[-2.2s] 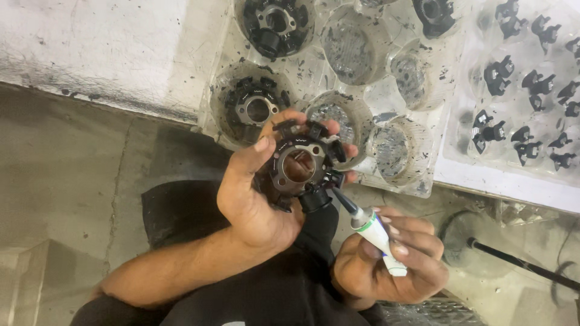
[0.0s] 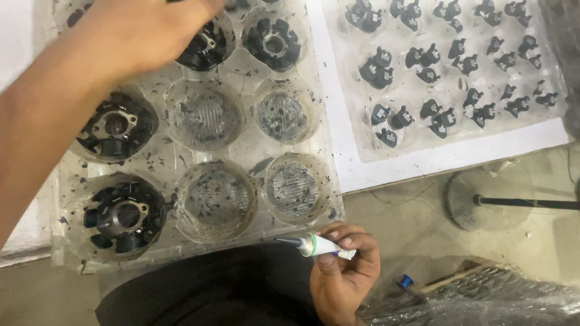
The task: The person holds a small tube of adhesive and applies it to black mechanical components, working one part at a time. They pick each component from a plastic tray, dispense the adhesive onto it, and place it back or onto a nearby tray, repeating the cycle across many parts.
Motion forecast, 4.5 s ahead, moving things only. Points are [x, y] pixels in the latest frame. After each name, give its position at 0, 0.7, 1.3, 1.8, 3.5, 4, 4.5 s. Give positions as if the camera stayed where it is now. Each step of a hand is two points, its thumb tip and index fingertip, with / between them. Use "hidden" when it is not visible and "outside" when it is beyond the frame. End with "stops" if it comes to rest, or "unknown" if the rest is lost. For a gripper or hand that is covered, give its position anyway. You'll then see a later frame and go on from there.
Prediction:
white adhesive tube with black nozzle: [321, 246] [260, 279] [261, 303] [263, 297] [289, 291] [306, 252] [332, 266]
black ring-shaped stator: [231, 4] [113, 306] outside [125, 302] [137, 218] hidden hidden
left hand: [221, 7]/outside outside/[130, 261] outside/[155, 280] [117, 319]/[148, 257] [67, 191]/[139, 179] unknown
right hand: [323, 256]/[344, 245] [260, 285]/[282, 287] [265, 292]/[279, 315] [270, 290]/[280, 310] [290, 297]/[319, 295] [310, 257]/[332, 258] [338, 277]/[358, 267]

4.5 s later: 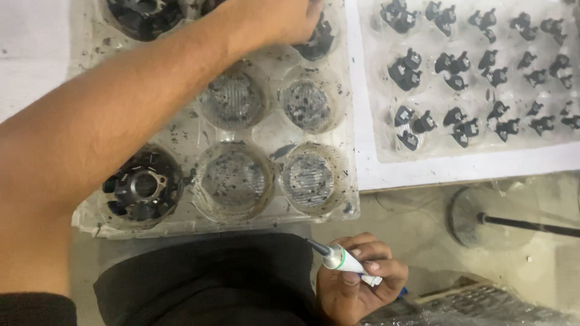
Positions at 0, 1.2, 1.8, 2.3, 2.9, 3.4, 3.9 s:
white adhesive tube with black nozzle: [344, 261] [300, 266] [281, 286] [283, 290] [284, 293] [286, 294] [282, 298]
black ring-shaped stator: hidden [197, 211] [207, 248] [215, 240] [206, 243] [223, 237] [219, 238]
right hand: [350, 272]/[370, 265] [300, 277]/[322, 259] [282, 288]/[307, 290] [277, 292]/[307, 295] [279, 301]/[315, 300] [281, 296]/[318, 301] [275, 300]/[312, 304]

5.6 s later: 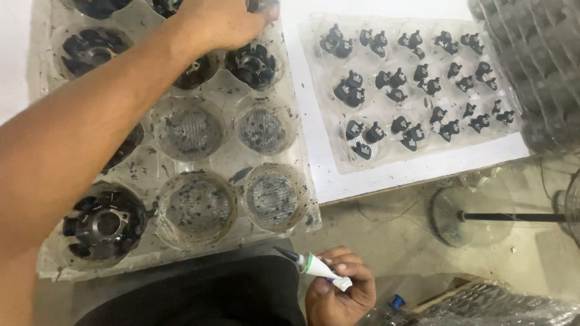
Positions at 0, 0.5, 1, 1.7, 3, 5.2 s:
white adhesive tube with black nozzle: [317, 267] [276, 266] [227, 300] [228, 305] [226, 300] [316, 256]
black ring-shaped stator: [258, 7] [120, 187] [153, 251] [186, 249] [190, 250] hidden
left hand: [276, 12]/[251, 9] [39, 242]/[72, 143] [53, 319]/[101, 245] [81, 310]/[131, 261] [89, 271]/[130, 229] unknown
right hand: [319, 283]/[336, 271] [283, 278]/[298, 264] [225, 309]/[251, 304] [236, 295]/[244, 311] [221, 297]/[254, 299] [313, 261]/[332, 263]

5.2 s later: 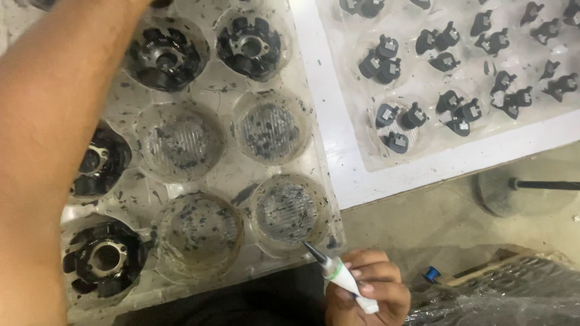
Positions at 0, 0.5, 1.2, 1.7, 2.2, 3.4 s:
white adhesive tube with black nozzle: [343, 276] [339, 297] [327, 291] outside outside outside
right hand: [339, 283]/[362, 285] [337, 300]/[363, 303] [323, 300]/[356, 278] outside outside outside

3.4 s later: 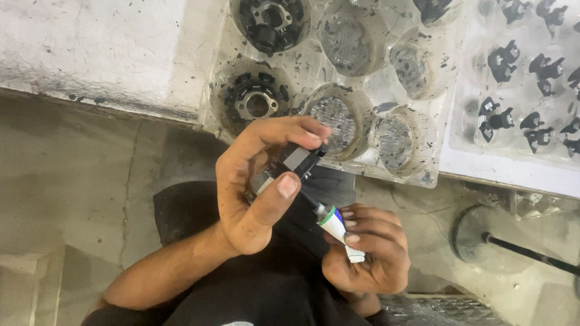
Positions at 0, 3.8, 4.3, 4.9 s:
white adhesive tube with black nozzle: [336, 227] [353, 192] [363, 191] [361, 208]
black ring-shaped stator: hidden hidden [313, 64] [313, 141]
right hand: [338, 221]/[356, 234] [345, 197]/[369, 201] [359, 195]/[382, 196] [353, 206]/[383, 218]

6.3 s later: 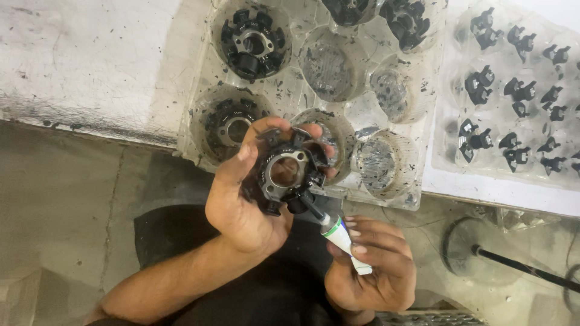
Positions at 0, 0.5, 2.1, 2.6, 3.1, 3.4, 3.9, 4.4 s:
white adhesive tube with black nozzle: [340, 236] [352, 238] [378, 242] [374, 246] [362, 242] [382, 217] [383, 203] [342, 231]
black ring-shaped stator: [285, 171] [294, 179] hidden hidden hidden hidden hidden hidden
black ring-shaped stator: outside outside outside outside outside [431, 15] [278, 102] [283, 165]
left hand: [243, 150]/[285, 131] [257, 154]/[299, 140] unknown
right hand: [337, 233]/[364, 247] [348, 232]/[377, 248] [374, 242]/[391, 251] [370, 243]/[388, 254] [355, 244]/[380, 244] [387, 232]/[400, 227] [384, 212]/[396, 214] [341, 225]/[365, 240]

